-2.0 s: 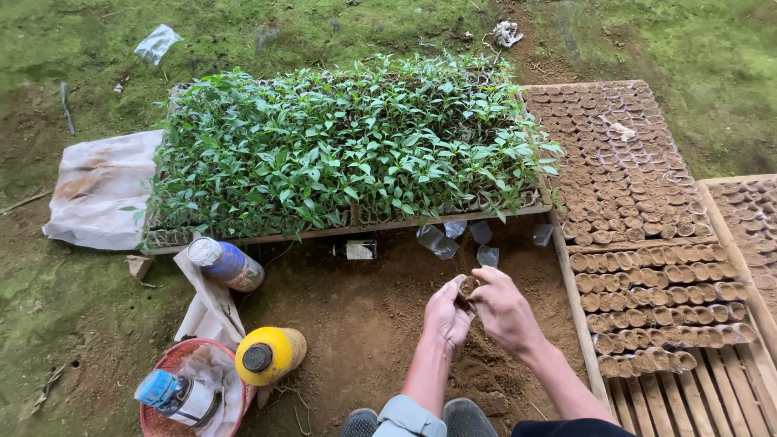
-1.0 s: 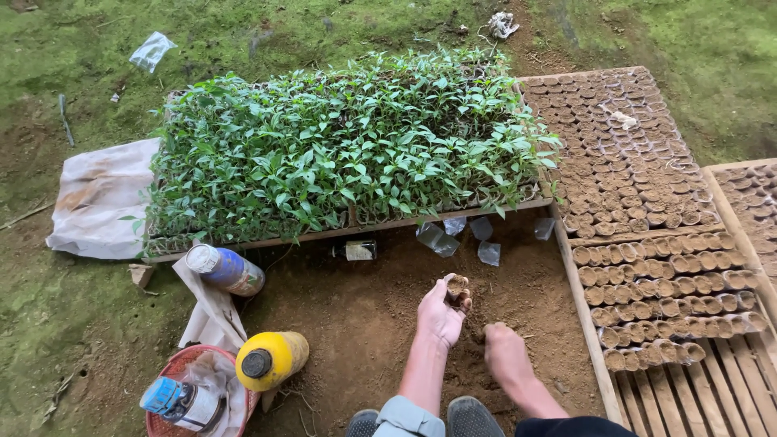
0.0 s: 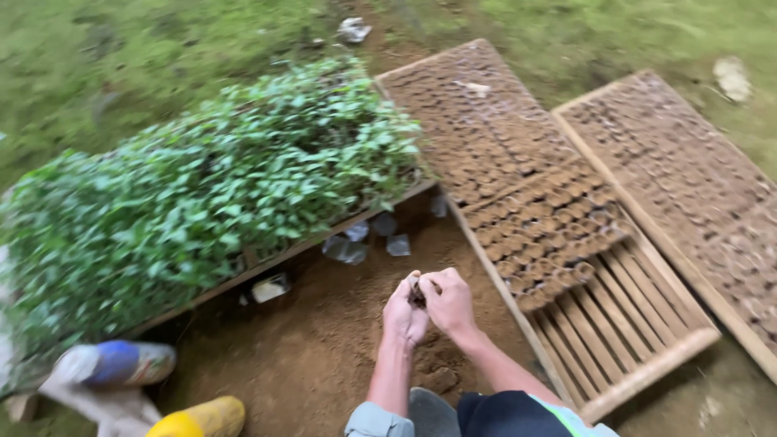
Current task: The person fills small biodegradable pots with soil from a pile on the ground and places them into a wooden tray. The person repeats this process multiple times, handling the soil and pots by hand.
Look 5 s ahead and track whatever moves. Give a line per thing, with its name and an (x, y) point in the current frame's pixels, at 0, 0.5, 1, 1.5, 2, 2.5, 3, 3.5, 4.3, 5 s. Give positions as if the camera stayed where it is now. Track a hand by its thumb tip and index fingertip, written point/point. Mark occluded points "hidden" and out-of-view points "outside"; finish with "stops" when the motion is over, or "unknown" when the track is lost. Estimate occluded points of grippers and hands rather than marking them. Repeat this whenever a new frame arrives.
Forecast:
small soil-filled pot: (418, 294) (551, 287) (601, 259) (590, 273) stops
small translucent sleeve pot: (398, 245) (398, 245) (398, 245) (398, 245) (398, 245) (415, 254) (407, 281) (408, 284) (405, 287) (405, 280)
left hand: (410, 278)/(416, 272) (545, 262)/(553, 272) (566, 271)/(571, 276) (537, 281)/(544, 284) (426, 284)/(429, 282) (377, 289)/(387, 291) (406, 284)/(391, 274) (385, 281)/(382, 280) (397, 287)/(384, 281) (404, 291)/(402, 282)
right hand: (422, 283)/(418, 282) (551, 276)/(550, 269) (598, 263)/(593, 255) (592, 259)/(594, 255) (465, 255)/(459, 251) (419, 254)/(417, 260) (418, 259)/(416, 277) (411, 272)/(414, 281) (408, 283)/(410, 288) (407, 285)/(408, 294)

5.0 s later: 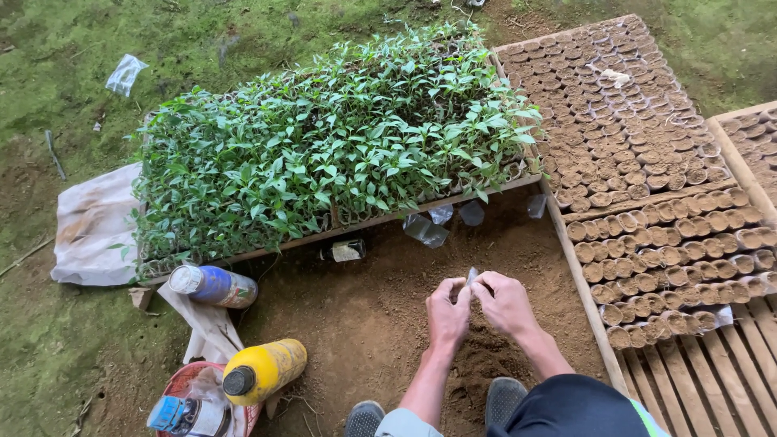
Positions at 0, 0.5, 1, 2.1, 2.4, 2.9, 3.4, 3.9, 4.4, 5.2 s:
small translucent sleeve pot: (471, 278) (429, 284) (418, 281) (438, 285) (436, 284) (437, 286) (435, 287) (440, 288) (443, 282) (449, 278)
left hand: (469, 291)/(468, 281) (424, 287)/(429, 286) (410, 287)/(415, 285) (436, 290)/(438, 292) (438, 290)/(441, 291) (440, 290)/(443, 288) (428, 286)/(431, 288) (431, 282)/(434, 277) (429, 276)/(431, 273) (434, 274)/(436, 270)
right hand: (474, 287)/(473, 296) (472, 281)/(493, 260) (440, 307)/(441, 293) (449, 280)/(448, 281) (455, 278)/(449, 274) (451, 284)/(452, 287) (443, 286)/(445, 289) (444, 289)/(445, 290) (450, 276)/(446, 271) (455, 272)/(448, 266)

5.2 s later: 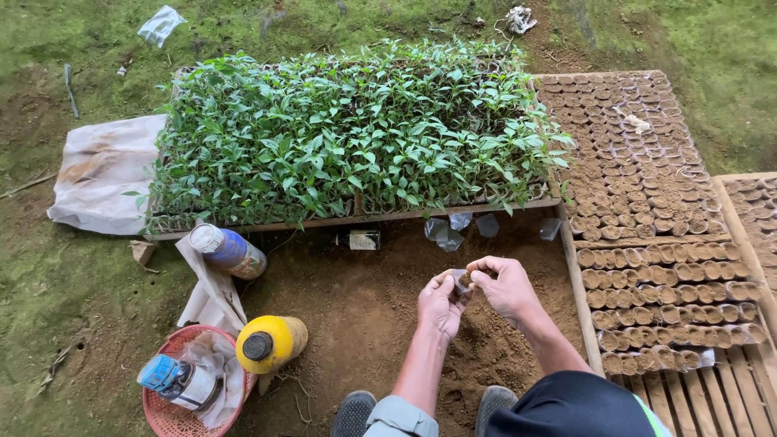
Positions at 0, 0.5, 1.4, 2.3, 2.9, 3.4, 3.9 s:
left hand: (447, 275)/(448, 272) (448, 276)/(454, 270) (439, 278)/(449, 270) (439, 270)/(446, 263) (439, 269)/(447, 263) (431, 272)/(438, 262) (434, 266)/(441, 259)
right hand: (476, 275)/(470, 268) (477, 279)/(465, 270) (460, 320)/(470, 288) (462, 278)/(455, 270) (468, 285)/(452, 274) (456, 333)/(464, 300) (467, 302)/(465, 295)

